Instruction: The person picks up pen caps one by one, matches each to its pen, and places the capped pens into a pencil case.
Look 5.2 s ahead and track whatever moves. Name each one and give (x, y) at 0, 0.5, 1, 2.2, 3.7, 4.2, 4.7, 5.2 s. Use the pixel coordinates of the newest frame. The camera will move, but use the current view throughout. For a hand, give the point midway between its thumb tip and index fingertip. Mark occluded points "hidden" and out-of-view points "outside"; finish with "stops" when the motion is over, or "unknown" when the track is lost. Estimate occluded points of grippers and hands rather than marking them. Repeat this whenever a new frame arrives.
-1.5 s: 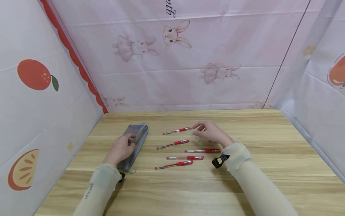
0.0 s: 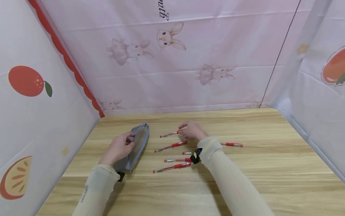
red gel pen: (175, 133) (176, 134) (175, 134) (175, 132) (176, 135) (175, 130) (174, 125) (172, 125)
right hand: (176, 131) (175, 132) (175, 131) (176, 128) (175, 137) (174, 132) (172, 128) (169, 124)

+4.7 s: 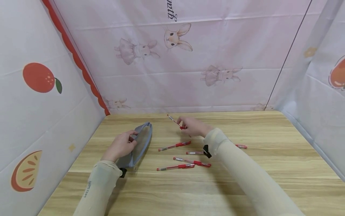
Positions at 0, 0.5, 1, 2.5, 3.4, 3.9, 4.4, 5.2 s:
red gel pen: (179, 125) (177, 125) (171, 127) (147, 138) hidden hidden hidden hidden
right hand: (177, 127) (174, 124) (168, 125) (144, 132) (147, 135) (153, 134) (161, 135) (171, 140)

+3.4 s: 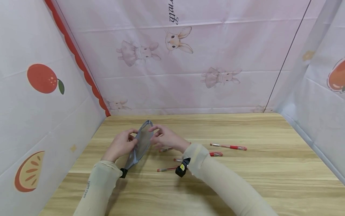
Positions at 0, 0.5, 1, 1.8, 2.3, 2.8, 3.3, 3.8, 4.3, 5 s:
red gel pen: (172, 148) (172, 148) (172, 148) (172, 148) (175, 147) (175, 147) (175, 147) (175, 147) (174, 144) (168, 141)
right hand: (148, 135) (153, 135) (161, 135) (171, 141) (171, 144) (172, 145) (171, 147) (172, 146) (168, 144) (163, 136)

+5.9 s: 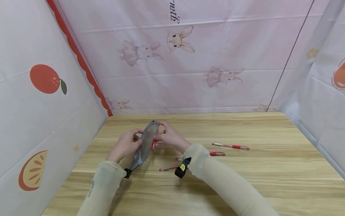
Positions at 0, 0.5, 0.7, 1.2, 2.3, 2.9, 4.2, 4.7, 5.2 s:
right hand: (153, 130) (149, 132) (149, 133) (151, 136) (167, 134) (183, 136) (215, 141) (226, 143) (227, 146)

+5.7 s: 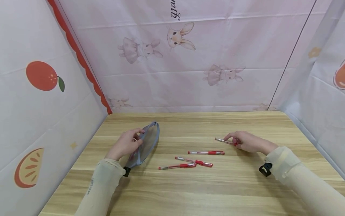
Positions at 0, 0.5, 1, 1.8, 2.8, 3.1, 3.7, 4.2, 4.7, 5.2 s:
red gel pen: (233, 143) (231, 141) (222, 138) (199, 136) (170, 135) (163, 138) (153, 140) (149, 141) hidden hidden
right hand: (227, 144) (225, 141) (217, 136) (198, 130) (170, 130) (163, 131) (152, 134) (150, 135) (149, 137) (157, 138)

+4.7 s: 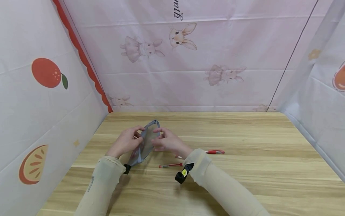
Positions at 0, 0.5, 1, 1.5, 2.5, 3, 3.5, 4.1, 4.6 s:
red gel pen: (208, 152) (208, 152) (208, 152) (208, 152) (208, 152) (209, 151) (211, 152) (206, 146) (198, 139)
right hand: (150, 136) (159, 137) (174, 137) (190, 141) (199, 150) (200, 151) (200, 148) (194, 139) (187, 133)

